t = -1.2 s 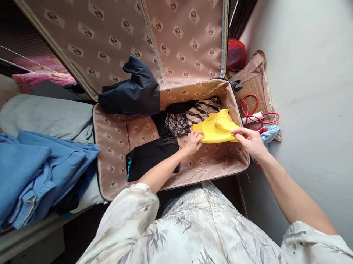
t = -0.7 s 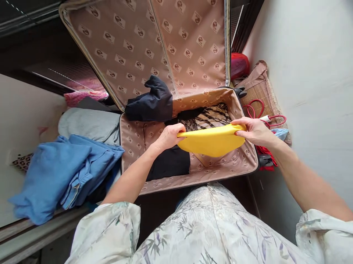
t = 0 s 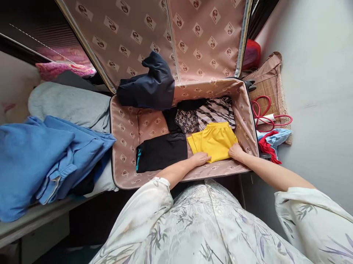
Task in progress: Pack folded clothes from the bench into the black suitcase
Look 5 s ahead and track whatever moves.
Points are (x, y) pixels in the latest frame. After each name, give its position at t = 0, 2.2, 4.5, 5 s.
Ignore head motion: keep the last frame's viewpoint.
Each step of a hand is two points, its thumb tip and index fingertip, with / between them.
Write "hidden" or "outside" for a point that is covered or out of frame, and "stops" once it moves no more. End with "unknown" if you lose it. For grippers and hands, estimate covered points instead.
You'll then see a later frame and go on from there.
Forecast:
yellow top: (213, 141) (205, 123) (203, 151) (203, 151)
dark gray shorts: (149, 87) (149, 87) (149, 88) (151, 108)
left hand: (207, 159)/(208, 161) (189, 132)/(190, 128) (131, 98)/(127, 96) (142, 129)/(143, 123)
right hand: (233, 155)/(231, 157) (222, 121)/(224, 117) (199, 156)/(197, 148) unknown

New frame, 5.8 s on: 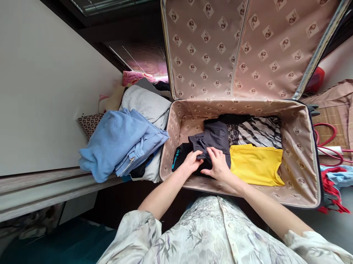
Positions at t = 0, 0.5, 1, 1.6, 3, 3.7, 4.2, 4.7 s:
dark gray shorts: (212, 144) (229, 165) (252, 164) (209, 159) (202, 131) (198, 128) (199, 129) (198, 131)
left hand: (205, 153)/(202, 151) (212, 166)/(212, 146) (206, 139)/(209, 133) (197, 176)/(193, 182) (174, 118)/(177, 116) (198, 138)/(193, 127) (198, 134)/(193, 125) (152, 170)/(154, 162)
right hand: (206, 165)/(208, 147) (242, 196)/(230, 187) (311, 166)/(305, 156) (235, 184)/(227, 181) (227, 118)/(227, 117) (203, 139)/(202, 129) (202, 139)/(202, 130) (193, 135)/(192, 127)

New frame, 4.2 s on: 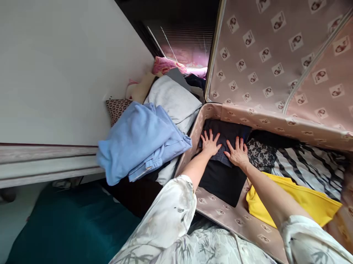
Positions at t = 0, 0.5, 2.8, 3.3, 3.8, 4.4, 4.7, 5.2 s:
dark gray shorts: (225, 139) (241, 144) stops
light blue shirt: (130, 139) (130, 139) (248, 204) (267, 201) (281, 202) stops
periwinkle shorts: (168, 136) (168, 136) (136, 143) (92, 125) (163, 175) (244, 197) (225, 160) (216, 139)
left hand: (221, 145)/(218, 132) (169, 193)/(174, 183) (137, 160)/(140, 145) (78, 133)/(77, 125) (146, 178)/(156, 169) (200, 204)/(201, 194) (189, 202)/(189, 193) (177, 202)/(179, 193)
right hand: (225, 151)/(227, 141) (218, 147)/(218, 136) (250, 207)/(253, 191) (267, 201)/(275, 198) (225, 254)/(203, 191) (252, 195)/(255, 186) (237, 159)/(239, 152) (223, 144)/(228, 135)

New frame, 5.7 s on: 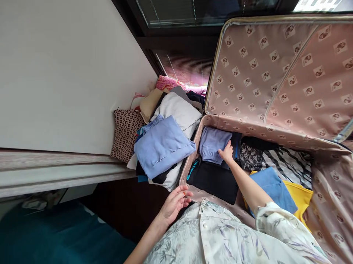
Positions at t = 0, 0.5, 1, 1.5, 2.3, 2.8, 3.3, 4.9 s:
light blue shirt: (274, 191) (274, 191) (274, 191) (274, 191) (274, 191) (274, 191) (271, 194) (269, 197)
periwinkle folded top: (164, 146) (164, 146) (164, 146) (164, 143) (212, 178) (208, 175) (208, 175) (204, 172)
periwinkle shorts: hidden hidden hidden hidden (165, 143) (165, 143) (165, 143) (210, 142)
left hand: (188, 192)/(187, 190) (189, 193)/(188, 192) (163, 172)/(155, 161) (153, 161)/(157, 147) (203, 158)/(205, 150) (205, 174)/(211, 166) (207, 183)/(214, 170) (189, 151)/(187, 146)
right hand: (219, 150)/(226, 138) (202, 153)/(202, 143) (207, 161)/(204, 149) (200, 160)/(198, 149) (220, 183)/(219, 175) (212, 181)/(211, 177) (248, 193)/(249, 184) (272, 209)/(250, 182)

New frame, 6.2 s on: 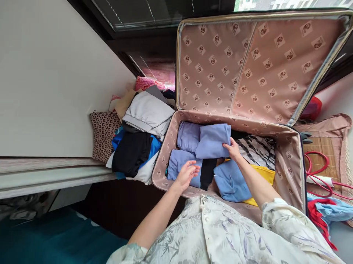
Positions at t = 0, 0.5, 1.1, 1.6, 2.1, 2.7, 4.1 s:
light blue shirt: (232, 180) (232, 180) (238, 177) (241, 181) (207, 156) (206, 154) (214, 160)
periwinkle shorts: (213, 141) (217, 139) (221, 139) stops
left hand: (197, 166)/(195, 164) (214, 158)/(218, 147) (224, 166)/(227, 160) (228, 177)/(225, 172) (191, 163)/(186, 155) (197, 158)/(198, 152) (182, 172)/(186, 169)
right hand: (223, 145)/(223, 140) (224, 145)/(231, 138) (237, 186)/(231, 185) (252, 201)/(247, 199) (231, 170)/(226, 172) (228, 163)/(222, 157) (265, 172)/(262, 169)

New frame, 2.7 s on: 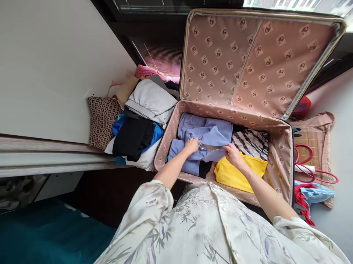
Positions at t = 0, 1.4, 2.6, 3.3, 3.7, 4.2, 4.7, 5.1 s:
light blue shirt: (207, 142) (214, 148) (211, 145) (209, 144) (213, 142) (217, 138) (220, 138) (220, 139)
left hand: (197, 147)/(198, 142) (182, 159)/(186, 157) (180, 132)/(182, 131) (187, 133)/(187, 129) (215, 138)/(217, 130) (233, 126)/(234, 126) (232, 139)/(234, 137) (224, 138)/(228, 132)
right hand: (227, 152)/(221, 147) (258, 162)/(256, 159) (234, 135)/(237, 133) (237, 141)/(236, 133) (235, 141)/(234, 143) (228, 147)/(225, 142) (254, 126)/(247, 130) (246, 131)/(249, 132)

